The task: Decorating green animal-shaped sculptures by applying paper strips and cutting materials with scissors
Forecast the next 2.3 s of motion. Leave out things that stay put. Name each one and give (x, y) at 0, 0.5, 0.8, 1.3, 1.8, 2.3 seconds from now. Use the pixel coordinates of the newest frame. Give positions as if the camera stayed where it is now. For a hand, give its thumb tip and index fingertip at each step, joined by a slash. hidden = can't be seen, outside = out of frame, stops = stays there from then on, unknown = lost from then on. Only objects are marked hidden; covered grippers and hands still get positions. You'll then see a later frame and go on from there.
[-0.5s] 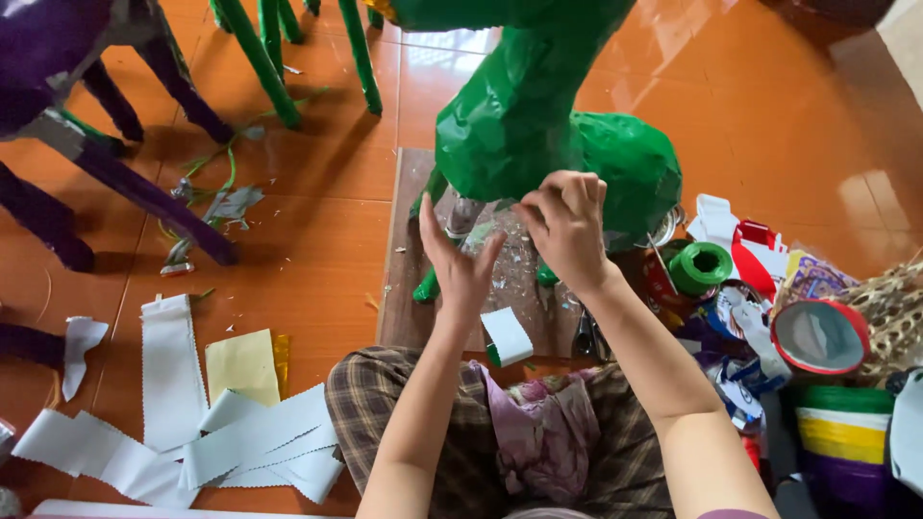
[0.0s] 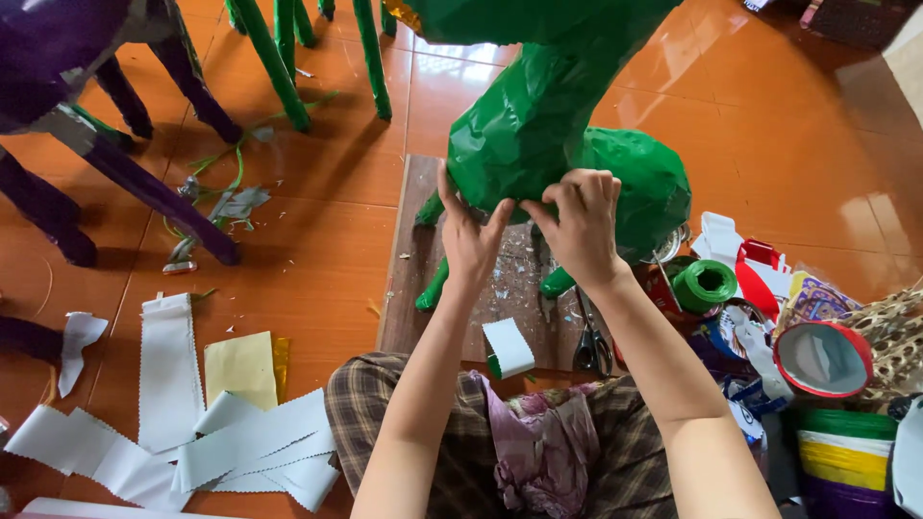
white-backed green paper strip: (508, 347) (508, 347) (508, 347) (508, 347) (508, 347) (514, 382)
left hand: (517, 200)/(437, 160) (515, 202)/(444, 160) (515, 201)/(442, 162) (514, 202)/(450, 167) (448, 242)/(408, 215) (499, 353)/(490, 348)
right hand: (524, 193)/(548, 202) (510, 233)/(508, 234) (500, 249)/(502, 248) (519, 242)/(508, 239) (536, 326)/(534, 319) (524, 370)/(525, 351)

